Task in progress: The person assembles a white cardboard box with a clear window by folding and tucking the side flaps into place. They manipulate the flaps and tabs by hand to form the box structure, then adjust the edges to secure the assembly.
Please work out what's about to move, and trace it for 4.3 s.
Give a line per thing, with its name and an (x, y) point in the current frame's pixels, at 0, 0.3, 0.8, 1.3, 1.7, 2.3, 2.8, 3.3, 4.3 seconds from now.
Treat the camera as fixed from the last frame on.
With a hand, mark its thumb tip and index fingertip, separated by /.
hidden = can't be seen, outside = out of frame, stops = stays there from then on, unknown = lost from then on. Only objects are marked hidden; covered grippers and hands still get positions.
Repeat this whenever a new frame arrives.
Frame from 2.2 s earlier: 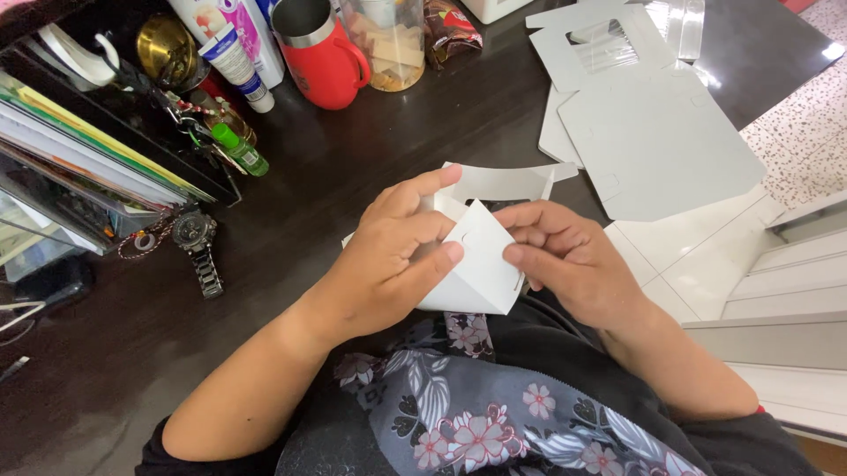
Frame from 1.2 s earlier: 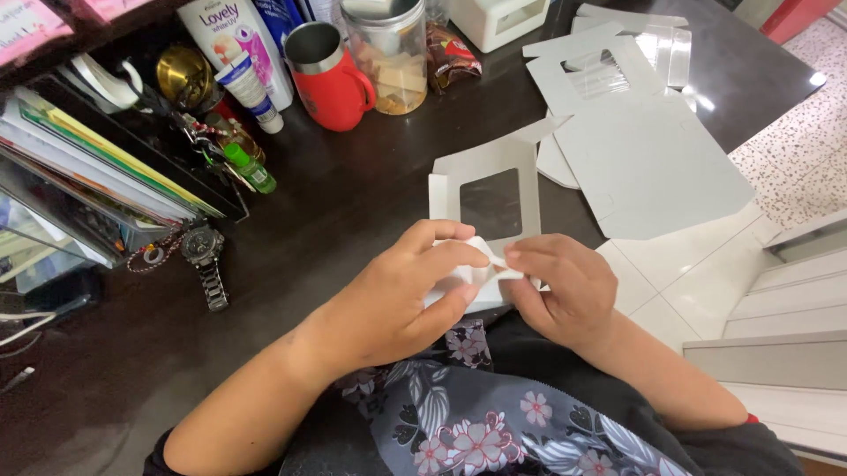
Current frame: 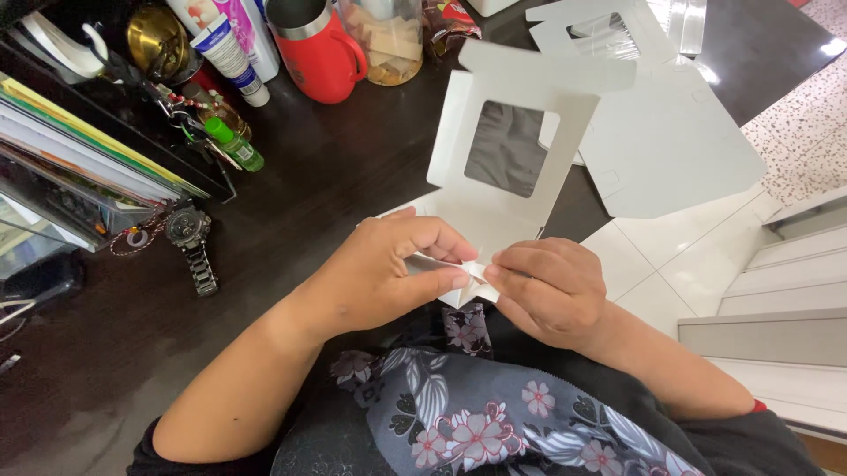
white cardboard box with clear window: (492, 201) (497, 210) (500, 209) (509, 196) (518, 187) (532, 178) (545, 131) (504, 135) (439, 205)
left hand: (465, 278)/(468, 263) (468, 281)/(476, 264) (466, 294)/(474, 272) (469, 296)/(480, 275) (477, 311)/(481, 267) (453, 284)/(460, 266) (461, 234)/(449, 261) (498, 272)/(499, 260) (470, 246)/(468, 218)
right hand: (500, 277)/(492, 274) (494, 283)/(494, 273) (508, 293)/(503, 283) (497, 297)/(494, 288) (494, 288)/(492, 280) (490, 286)/(485, 243) (553, 254)/(603, 229) (529, 202)/(569, 132) (468, 258)/(481, 188)

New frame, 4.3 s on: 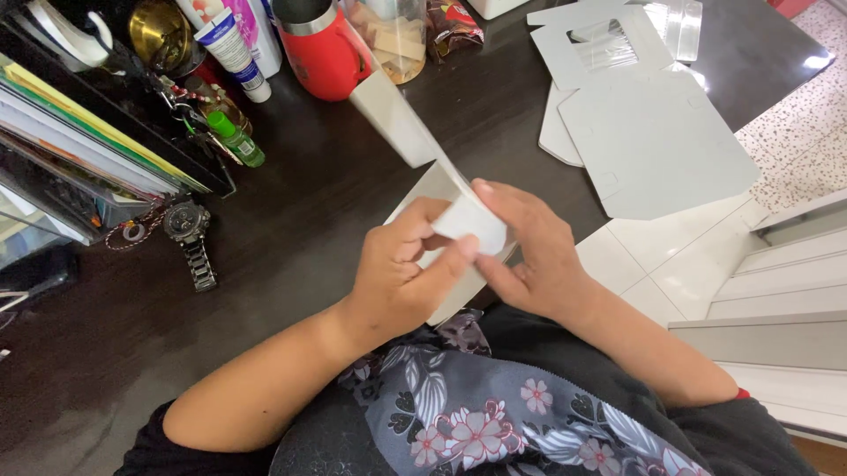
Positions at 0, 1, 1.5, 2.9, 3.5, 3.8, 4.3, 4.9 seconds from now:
white cardboard box with clear window: (443, 205) (445, 220) (430, 188) (501, 132) (498, 131) (494, 127) (484, 116) (497, 171)
left hand: (474, 245)/(472, 218) (379, 215)/(462, 235) (412, 230)/(446, 237) (448, 245)/(421, 278) (465, 237)/(466, 241) (475, 231)/(482, 231) (458, 226)/(474, 223) (469, 243)/(384, 149)
right hand: (470, 258)/(485, 188) (504, 218)/(502, 189) (502, 281)/(499, 182) (515, 248)/(510, 217) (523, 243)/(521, 226) (534, 231)/(523, 222) (539, 214)/(558, 189) (494, 231)/(475, 191)

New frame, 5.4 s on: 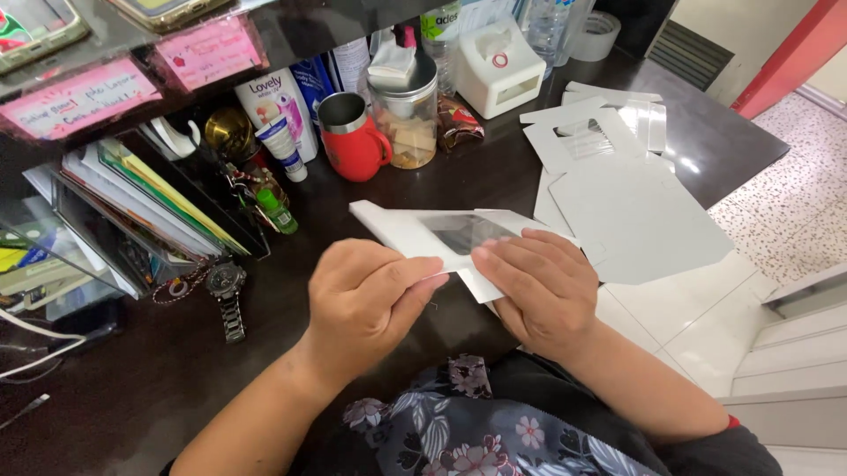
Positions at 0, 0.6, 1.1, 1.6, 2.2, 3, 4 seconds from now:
white cardboard box with clear window: (463, 241) (498, 257) (503, 287) (451, 304) (455, 300) (464, 280) (459, 244)
left hand: (441, 275)/(440, 262) (424, 276)/(462, 230) (424, 273)/(467, 250) (409, 306)/(430, 292) (396, 295)/(431, 300) (422, 307)/(440, 266) (434, 276)/(440, 278)
right hand: (485, 275)/(472, 253) (551, 265)/(533, 222) (522, 275)/(529, 229) (530, 285)/(505, 275) (545, 289)/(525, 298) (531, 330)/(507, 306) (502, 274)/(503, 269)

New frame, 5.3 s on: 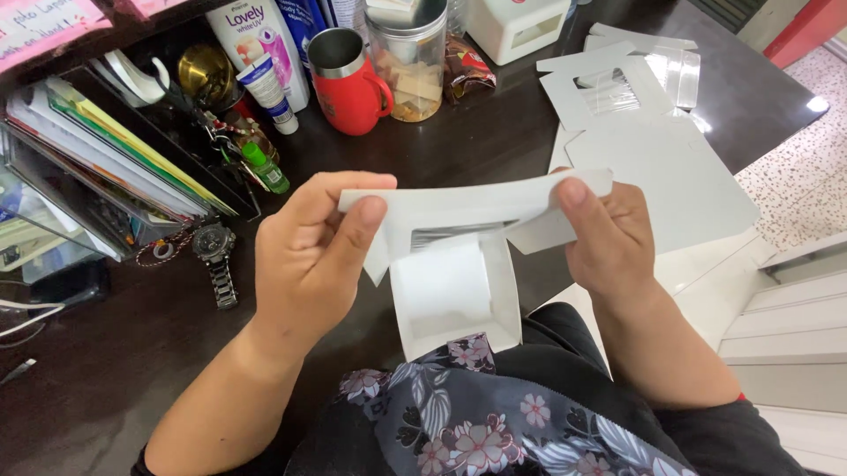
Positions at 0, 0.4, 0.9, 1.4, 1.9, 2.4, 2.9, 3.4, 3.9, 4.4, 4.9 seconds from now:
white cardboard box with clear window: (457, 251) (440, 232) (433, 254) (431, 235) (414, 237) (409, 242) (403, 252) (413, 247) (421, 241) (403, 254) (399, 262)
left hand: (374, 205)/(386, 188) (320, 165)/(309, 139) (423, 254)/(422, 211) (427, 229)/(417, 205) (455, 247)/(467, 232) (453, 255)/(456, 237) (450, 264)/(447, 244) (435, 264)/(433, 251) (447, 278)/(447, 269) (459, 281)/(446, 251) (472, 280)/(472, 256)
right hand: (569, 180)/(566, 218) (534, 192)/(539, 194) (482, 247)/(471, 238) (487, 236)/(486, 227) (476, 255)/(479, 237) (480, 250)/(481, 234) (484, 257)/(481, 245) (507, 252)/(497, 248) (494, 282)/(491, 276) (489, 266)/(482, 263) (493, 272)/(486, 270)

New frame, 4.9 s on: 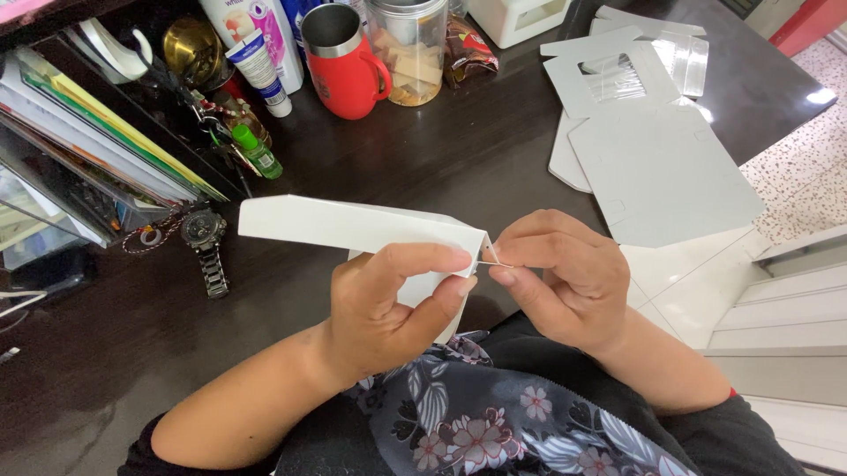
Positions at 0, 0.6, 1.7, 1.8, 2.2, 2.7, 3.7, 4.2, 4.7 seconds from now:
white cardboard box with clear window: (400, 251) (391, 262) (394, 258) (393, 254) (391, 259) (383, 250) (388, 231) (397, 220) (361, 240)
left hand: (477, 272)/(478, 247) (469, 281)/(470, 270) (483, 271)/(490, 250) (482, 273)/(489, 247) (480, 270)/(490, 243) (475, 265)/(484, 240) (451, 256)/(450, 226) (441, 243)/(404, 224) (444, 242)/(442, 220)
right hand: (498, 263)/(491, 261) (501, 264)/(496, 255) (489, 264)/(487, 264) (488, 267)/(486, 267) (486, 264)/(484, 264) (484, 259)/(484, 251) (474, 254)/(476, 246) (474, 234)/(482, 228) (464, 232)/(465, 227)

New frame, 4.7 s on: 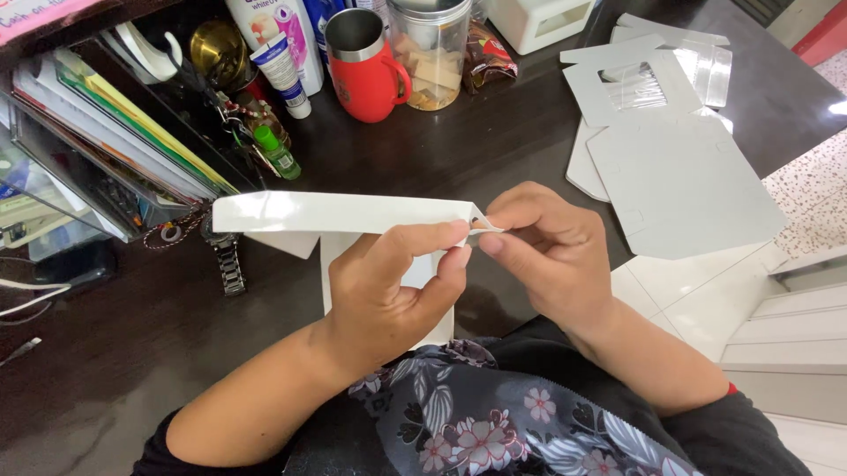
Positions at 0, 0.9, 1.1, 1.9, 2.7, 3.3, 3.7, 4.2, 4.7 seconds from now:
white cardboard box with clear window: (381, 241) (428, 216) (424, 244) (421, 237) (403, 238) (392, 213) (423, 193) (491, 228) (492, 277)
left hand: (463, 245)/(462, 224) (432, 220)/(415, 195) (445, 219)/(435, 204) (456, 239)/(459, 215) (460, 232)/(468, 214) (454, 231)/(469, 215) (465, 250)/(468, 236) (466, 271)/(470, 226) (410, 190)/(444, 207)
right hand: (482, 235)/(483, 231) (480, 265)/(483, 258) (466, 275)/(470, 260) (494, 235)/(491, 221) (483, 232)/(483, 217) (480, 239)/(472, 223) (469, 249)/(498, 238) (478, 325)/(515, 169) (529, 231)/(526, 203)

